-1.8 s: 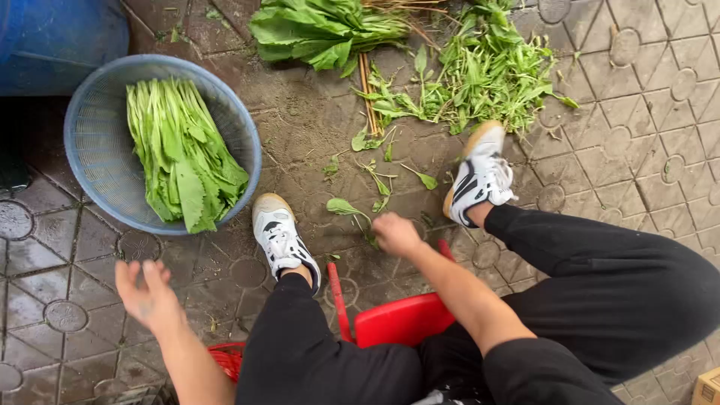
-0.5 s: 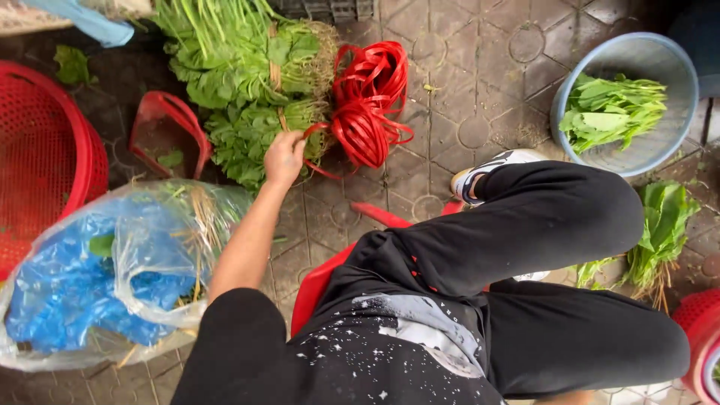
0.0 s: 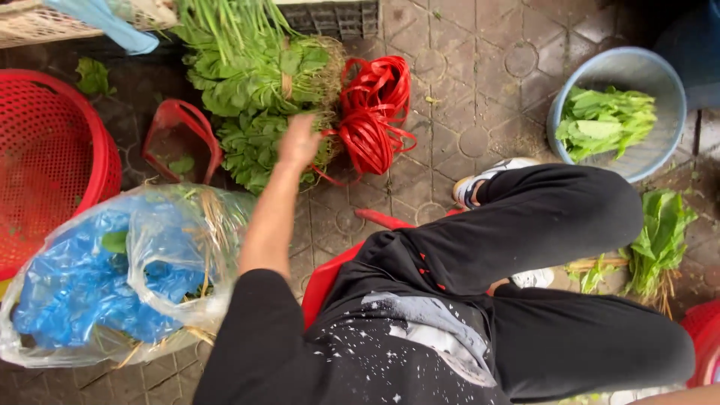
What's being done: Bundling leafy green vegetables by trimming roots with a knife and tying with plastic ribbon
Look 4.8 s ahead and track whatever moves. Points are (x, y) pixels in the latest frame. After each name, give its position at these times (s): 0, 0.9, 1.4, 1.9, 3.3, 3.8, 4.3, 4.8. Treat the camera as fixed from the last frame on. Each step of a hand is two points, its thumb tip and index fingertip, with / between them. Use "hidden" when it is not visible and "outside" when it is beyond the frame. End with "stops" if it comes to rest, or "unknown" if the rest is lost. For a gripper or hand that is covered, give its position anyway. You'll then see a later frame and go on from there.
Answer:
knife with wooden handle: hidden (536, 124) (565, 136) (562, 136) (443, 135) (417, 136) hidden hidden
strip of red plastic ribbon: (321, 135) (287, 159) (338, 183) (355, 193) (372, 209) (364, 174) (367, 114) outside
left hand: (319, 134)/(313, 117) (237, 187)/(212, 171) (350, 152)/(351, 162) (341, 169)/(340, 174) (422, 167)/(432, 145) (386, 123)/(382, 125) (344, 103)/(357, 71) outside

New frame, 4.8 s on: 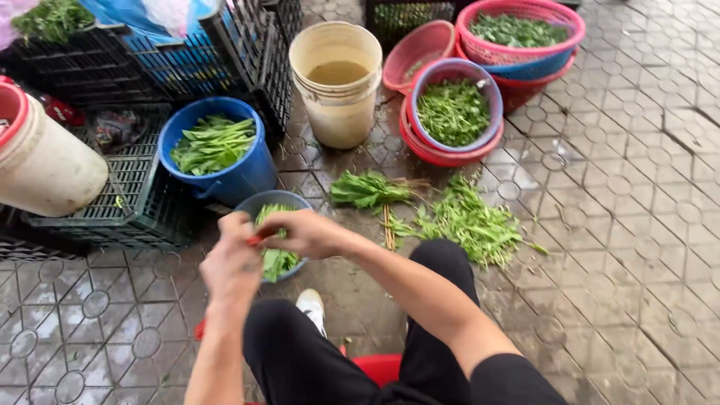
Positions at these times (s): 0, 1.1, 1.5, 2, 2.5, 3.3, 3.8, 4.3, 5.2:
knife with wooden handle: hidden (435, 266) (440, 257) (446, 246) (453, 233) stops
strip of red plastic ribbon: (252, 242) (361, 286) (363, 297) (383, 296) stops
bunch of trimmed leafy greens: (277, 250) (277, 250) (277, 250) (277, 250) (278, 237) (285, 245) (303, 261) (301, 263) (291, 241)
left hand: (249, 241)/(250, 225) (294, 302)/(294, 305) (295, 311)/(294, 316) (252, 293)/(250, 296) (263, 206)/(252, 224) (289, 213)/(277, 226) (303, 236)/(301, 237) (297, 227)/(279, 243) (303, 214)/(270, 220)
right hand: (262, 244)/(257, 240) (430, 275)/(435, 274) (433, 276)/(443, 274) (409, 224)/(408, 223) (297, 215)/(307, 220) (290, 223)/(296, 227) (300, 241)/(316, 238) (301, 241)/(316, 241) (302, 230)/(306, 219)

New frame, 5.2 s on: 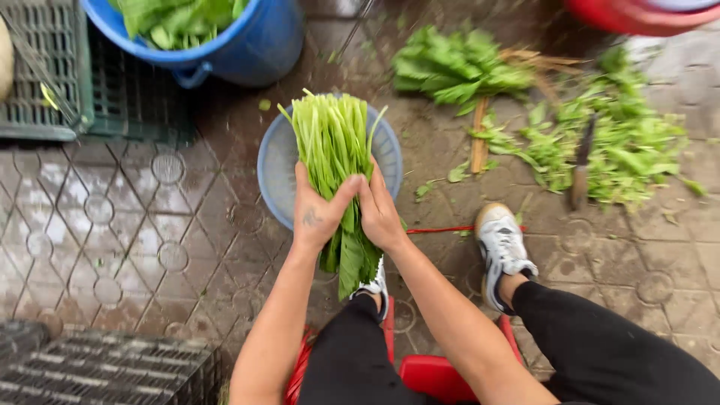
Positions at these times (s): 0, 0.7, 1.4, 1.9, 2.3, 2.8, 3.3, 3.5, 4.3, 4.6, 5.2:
bunch of trimmed leafy greens: (343, 186) (432, 263) (424, 253) (430, 250) (434, 245) (423, 247) (425, 246) (428, 249) (433, 249) (398, 186) (319, 184)
single green leaf with stalk: hidden (361, 110) (361, 110) (361, 110) (360, 130) hidden hidden hidden hidden hidden hidden
left hand: (374, 171)/(309, 153) (454, 249)/(412, 237) (451, 232)/(396, 229) (450, 226)/(399, 227) (450, 221)/(402, 224) (440, 225)/(393, 226) (452, 225)/(397, 226) (451, 227)/(399, 229) (447, 230)/(407, 224) (421, 177)/(377, 162) (335, 161)/(291, 155)
right hand: (365, 180)/(367, 151) (449, 245)/(444, 235) (438, 239)/(436, 223) (415, 184)/(418, 187) (371, 133)/(372, 134) (444, 230)/(447, 221) (448, 238)/(446, 225) (449, 241)/(445, 228) (456, 229)/(450, 223) (428, 171)/(419, 164) (333, 152)/(337, 158)

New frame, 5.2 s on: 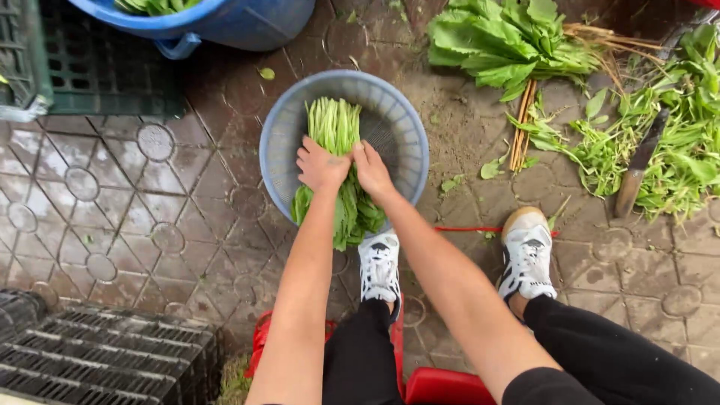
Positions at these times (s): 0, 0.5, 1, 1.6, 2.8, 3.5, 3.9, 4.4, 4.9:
knife with wooden handle: (640, 161) (652, 151) (639, 166) hidden hidden outside (666, 231) (618, 259) (693, 271)
bunch of leafy greens with roots: (506, 45) (506, 45) (518, 33) (571, 62) (516, 78) (526, 77) stops
small handful of leafy stalks: hidden hidden hidden hidden hidden hidden (542, 83) (529, 90) (621, 191)
left hand: (358, 144)/(305, 132) (443, 104)/(433, 86) (523, 53)/(574, 16) (512, 144)/(514, 149) (504, 269)/(501, 246) (670, 120)/(668, 108) (559, 135)/(555, 131) (569, 142)/(568, 138) (684, 159)/(682, 153)
right hand: (357, 135)/(359, 138) (600, 172)/(608, 161) (642, 177)/(651, 179) (632, 140)/(632, 124) (593, 136)/(602, 126) outside (677, 238)/(668, 227) (634, 250)/(626, 251) outside

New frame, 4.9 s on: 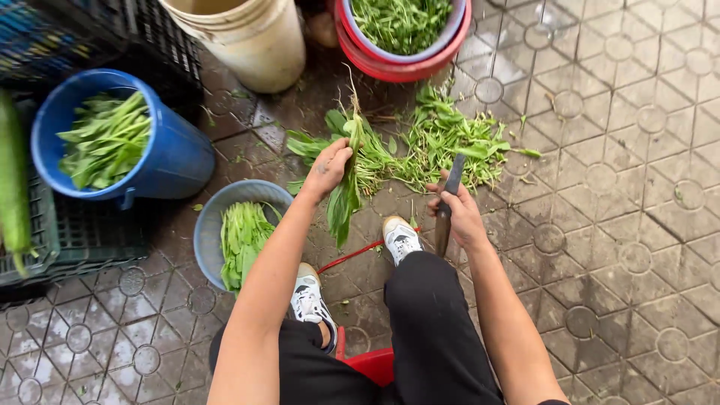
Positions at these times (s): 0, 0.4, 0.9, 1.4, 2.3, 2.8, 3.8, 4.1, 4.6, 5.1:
knife with wooden handle: (448, 202) (447, 189) (337, 188) (345, 193) (361, 201) (356, 208) (348, 219) (338, 235) (348, 205) (339, 238)
small handful of leafy stalks: (347, 174) (317, 206) (287, 235) (233, 251) (308, 220) (238, 239) (202, 241) (279, 238) (300, 249) (301, 240)
left hand: (351, 148)/(360, 147) (316, 171)/(320, 173) (282, 210)/(286, 207) (235, 223)/(238, 219) (327, 187)/(329, 192) (230, 202)/(236, 192) (214, 211)/(207, 209) (287, 192)/(287, 186) (322, 207)/(323, 208) (263, 187)/(286, 175)
right hand: (441, 192)/(439, 174) (433, 169)/(423, 153) (300, 199)/(309, 186) (330, 179)/(342, 159) (334, 164)/(333, 161) (394, 164)/(397, 159) (321, 222)/(323, 214) (309, 218)/(309, 218) (340, 157)/(335, 161) (302, 215)/(303, 206)

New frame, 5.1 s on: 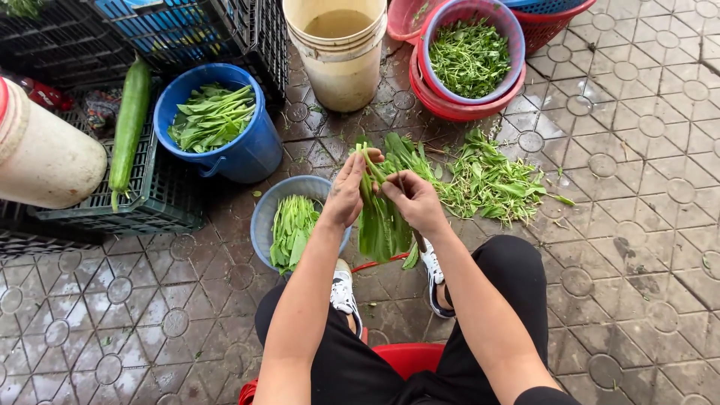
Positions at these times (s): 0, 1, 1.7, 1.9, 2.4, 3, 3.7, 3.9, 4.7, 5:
knife with wooden handle: (409, 208) (424, 214) (428, 189) (443, 172) (446, 185) (460, 194) (433, 155) (449, 139) (478, 195) (483, 172)
small handful of leafy stalks: (377, 205) (311, 166) (336, 189) (371, 195) (405, 192) (353, 157) (341, 170) (347, 163) (416, 182) (410, 189)
left hand: (359, 154)/(376, 151) (290, 145)/(292, 157) (375, 172)/(372, 170) (420, 183)/(414, 169) (415, 146)/(418, 154) (348, 128)/(358, 137) (346, 135)/(352, 137) (360, 140)/(361, 151) (445, 167)/(439, 176) (442, 158)/(441, 160)
right hand: (384, 183)/(386, 177) (417, 213)/(416, 214) (414, 190)/(410, 183) (422, 182)/(422, 169) (418, 186)/(420, 175) (433, 179)/(436, 175) (422, 150)/(425, 152) (439, 130)/(441, 138) (465, 160)/(456, 151) (471, 145)/(472, 133)

